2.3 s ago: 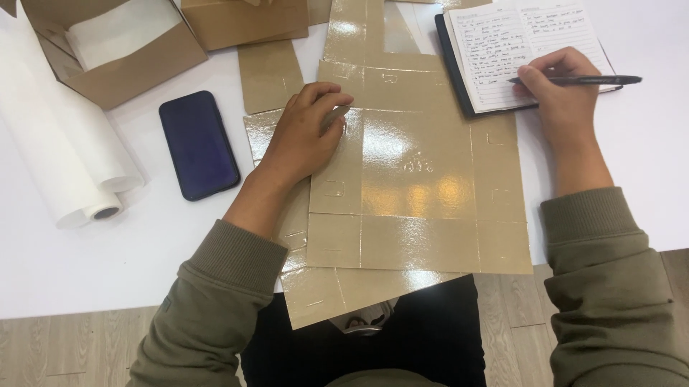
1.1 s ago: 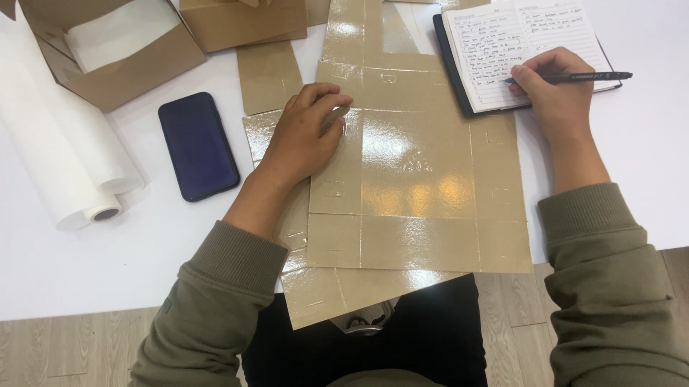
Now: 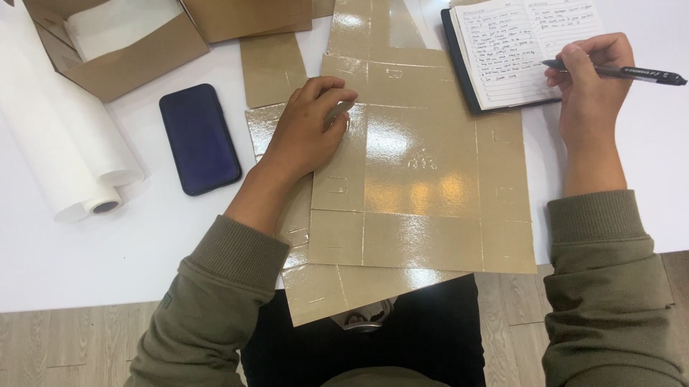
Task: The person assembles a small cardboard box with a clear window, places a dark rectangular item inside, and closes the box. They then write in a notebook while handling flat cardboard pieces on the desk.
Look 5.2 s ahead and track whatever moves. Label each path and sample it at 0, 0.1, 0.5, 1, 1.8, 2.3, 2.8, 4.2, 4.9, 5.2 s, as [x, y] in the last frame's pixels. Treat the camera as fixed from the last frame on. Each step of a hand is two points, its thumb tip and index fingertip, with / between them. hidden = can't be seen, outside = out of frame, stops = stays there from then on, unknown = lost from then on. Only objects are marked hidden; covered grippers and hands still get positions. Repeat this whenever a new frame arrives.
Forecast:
black pen: [614, 71] [611, 71] [600, 74] [590, 72] [587, 71] [567, 84] [601, 63] [612, 66] [654, 73] [657, 74]
right hand: [565, 48]/[579, 53] [565, 47]/[577, 53] [552, 50]/[567, 51] [531, 64]/[546, 69] [581, 55]/[576, 32] [517, 69]/[550, 35] [576, 36]/[577, 31] [575, 37]/[582, 22] [626, 36]/[612, 27] [627, 39]/[617, 28]

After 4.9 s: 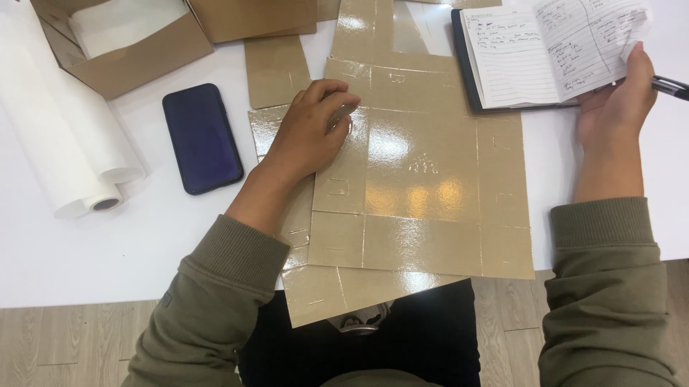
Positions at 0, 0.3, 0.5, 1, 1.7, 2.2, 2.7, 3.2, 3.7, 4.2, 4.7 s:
black pen: [662, 85] [665, 86] [666, 87] [665, 87] [631, 87] [643, 87] [644, 86] [646, 86] stops
right hand: [635, 48]/[621, 38] [636, 50]/[625, 39] [637, 51]/[626, 39] [636, 52]/[624, 39] [599, 48]/[616, 41] [614, 57]/[616, 54] [617, 58]/[615, 48] [615, 58]/[616, 48] [616, 66]/[633, 42] [618, 69]/[629, 50] [618, 70]/[634, 47]

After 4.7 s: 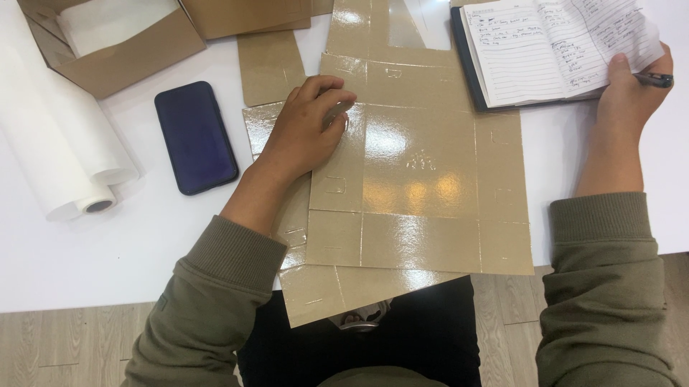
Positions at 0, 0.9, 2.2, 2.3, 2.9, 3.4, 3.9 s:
black pen: [650, 78] [652, 80] [632, 83] [626, 82] [539, 82] [527, 80] [525, 80]
right hand: [617, 61]/[635, 38] [619, 60]/[634, 41] [646, 50]/[579, 28] [622, 49]/[573, 39] [502, 80]/[524, 44] [491, 91]/[520, 44] [486, 94]/[518, 41]

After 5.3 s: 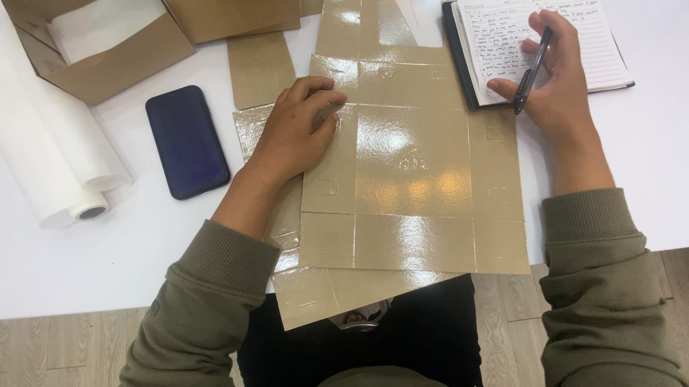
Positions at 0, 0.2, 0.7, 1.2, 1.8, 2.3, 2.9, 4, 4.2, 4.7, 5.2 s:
black pen: [534, 69] [547, 64] [526, 64] [511, 72] [477, 82] [477, 83] [477, 88] [534, 81] [565, 75] [569, 67] [565, 71]
right hand: [491, 85]/[536, 17] [514, 74]/[560, 12] [505, 84]/[543, 16] [522, 76]/[515, 31] [485, 87]/[495, 56] [487, 88]/[495, 55] [487, 84]/[494, 61] [501, 70]/[498, 65] [529, 57]/[503, 53] [517, 68]/[514, 72] [504, 70]/[516, 71]

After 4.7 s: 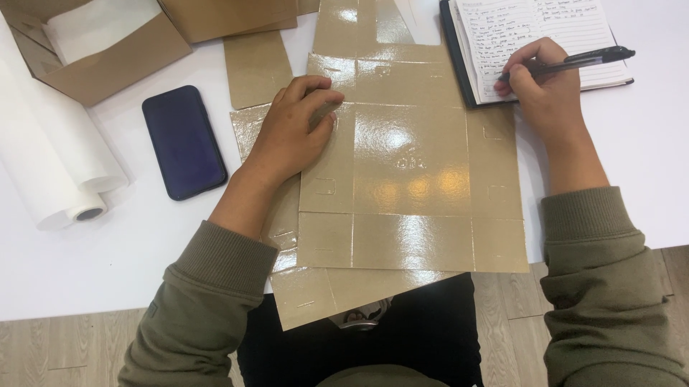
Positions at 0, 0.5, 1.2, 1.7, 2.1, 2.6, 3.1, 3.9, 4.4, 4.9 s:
right hand: [516, 66]/[512, 70] [502, 68]/[515, 69] [503, 65]/[515, 68] [497, 72]/[506, 73] [497, 69]/[507, 72] [498, 68]/[509, 72] [502, 68]/[510, 71] [509, 66]/[522, 68] stops

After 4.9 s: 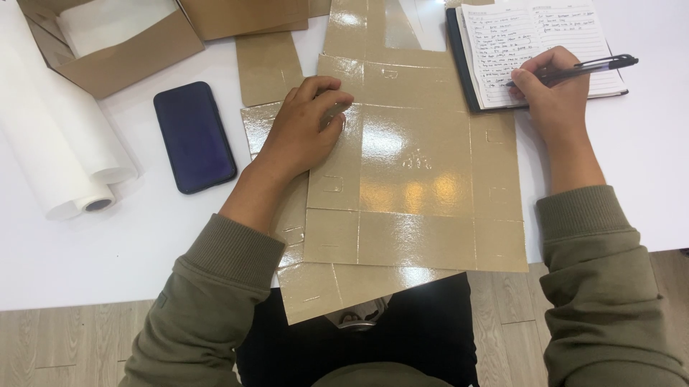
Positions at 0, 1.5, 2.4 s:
black pen: [573, 71] [589, 69] [580, 68]
flat glossy cardboard box blank with window: [415, 128] [415, 128] [408, 115]
left hand: [336, 117]/[351, 103] [336, 118]/[352, 103] [316, 104]/[328, 71]
right hand: [514, 72]/[526, 76] [532, 67]/[546, 72] [531, 70]/[540, 75]

